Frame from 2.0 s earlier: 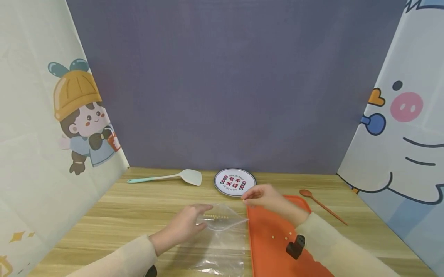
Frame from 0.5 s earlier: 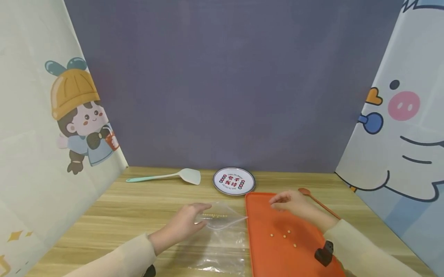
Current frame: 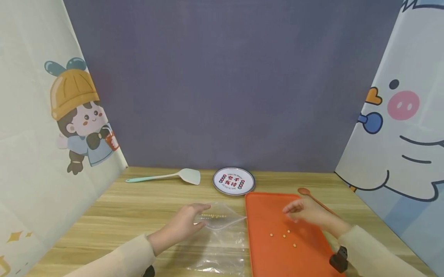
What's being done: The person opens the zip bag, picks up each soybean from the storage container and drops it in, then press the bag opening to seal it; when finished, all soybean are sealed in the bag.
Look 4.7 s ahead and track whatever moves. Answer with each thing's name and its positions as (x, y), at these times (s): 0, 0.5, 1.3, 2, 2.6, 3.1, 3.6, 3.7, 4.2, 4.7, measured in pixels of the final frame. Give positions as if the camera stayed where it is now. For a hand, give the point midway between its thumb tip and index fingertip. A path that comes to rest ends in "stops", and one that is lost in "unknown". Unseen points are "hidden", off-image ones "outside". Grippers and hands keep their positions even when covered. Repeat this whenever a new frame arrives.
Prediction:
soybean: (289, 232) (289, 232) (288, 228) (270, 204) (236, 202) (224, 205) hidden hidden hidden hidden
right hand: (288, 216) (293, 232) (290, 228) (271, 206) (239, 204) (226, 207) (244, 202) (251, 203) (278, 213) (287, 230)

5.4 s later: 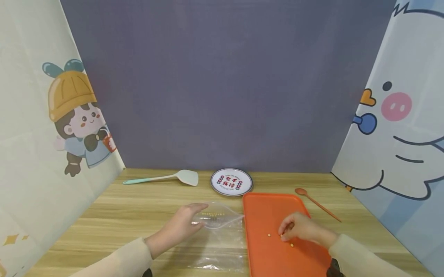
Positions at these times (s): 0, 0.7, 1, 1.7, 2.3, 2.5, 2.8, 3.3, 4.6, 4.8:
soybean: (282, 236) (274, 217) (264, 209) (227, 202) hidden hidden hidden hidden hidden hidden
soybean: (269, 235) (269, 235) (269, 235) (269, 235) (269, 235) (269, 235) (269, 235) (269, 235) (267, 219) (262, 210)
right hand: (283, 239) (276, 219) (265, 211) (229, 205) (248, 203) (258, 210) (270, 221) (273, 236) (269, 222) (264, 212)

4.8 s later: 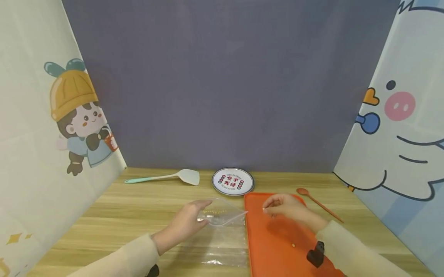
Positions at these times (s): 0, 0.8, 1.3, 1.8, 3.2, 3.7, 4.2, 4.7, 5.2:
soybean: (264, 210) (230, 201) hidden hidden hidden hidden hidden hidden hidden
soybean: (293, 245) (293, 245) (293, 245) (293, 245) (292, 244) (288, 237) (269, 212) (244, 205) (233, 201)
right hand: (266, 212) (233, 203) (242, 201) (273, 208) (294, 247) (290, 238) (272, 215) (246, 207) (236, 203)

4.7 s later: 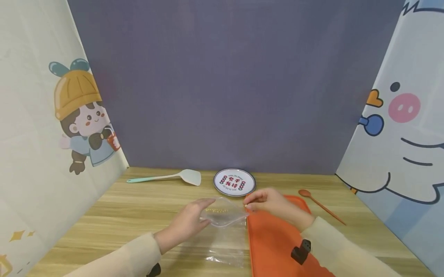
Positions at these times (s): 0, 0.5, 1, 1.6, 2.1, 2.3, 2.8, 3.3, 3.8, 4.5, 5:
soybean: (246, 206) (235, 202) hidden hidden hidden hidden hidden hidden hidden hidden hidden
left hand: (213, 212) (214, 211) (214, 211) (213, 205) (202, 195) (200, 193) (197, 187) (194, 189) (199, 187) (241, 190) (240, 193)
right hand: (248, 208) (237, 204) (247, 211) (246, 205) (245, 196) (246, 194) (245, 191) (244, 191) (242, 192) stops

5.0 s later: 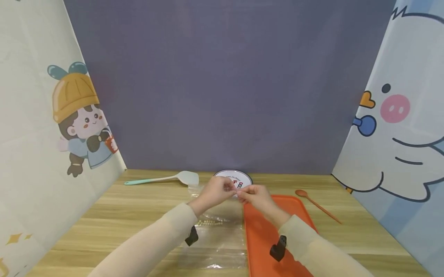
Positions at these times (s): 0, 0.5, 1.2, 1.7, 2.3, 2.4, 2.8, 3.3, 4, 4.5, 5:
clear plastic zip bag: (215, 227) (215, 228) (216, 228) (217, 229) (217, 229) (217, 228) (215, 228) (209, 230) (191, 235) (190, 237) hidden
left hand: (237, 194) (231, 194) (216, 192) (202, 192) (192, 193) (192, 193) (194, 192) (187, 191) (175, 196) (177, 203) unknown
right hand: (239, 194) (240, 196) (242, 195) (244, 195) (245, 196) (245, 196) (244, 196) (233, 193) (218, 200) (219, 207) unknown

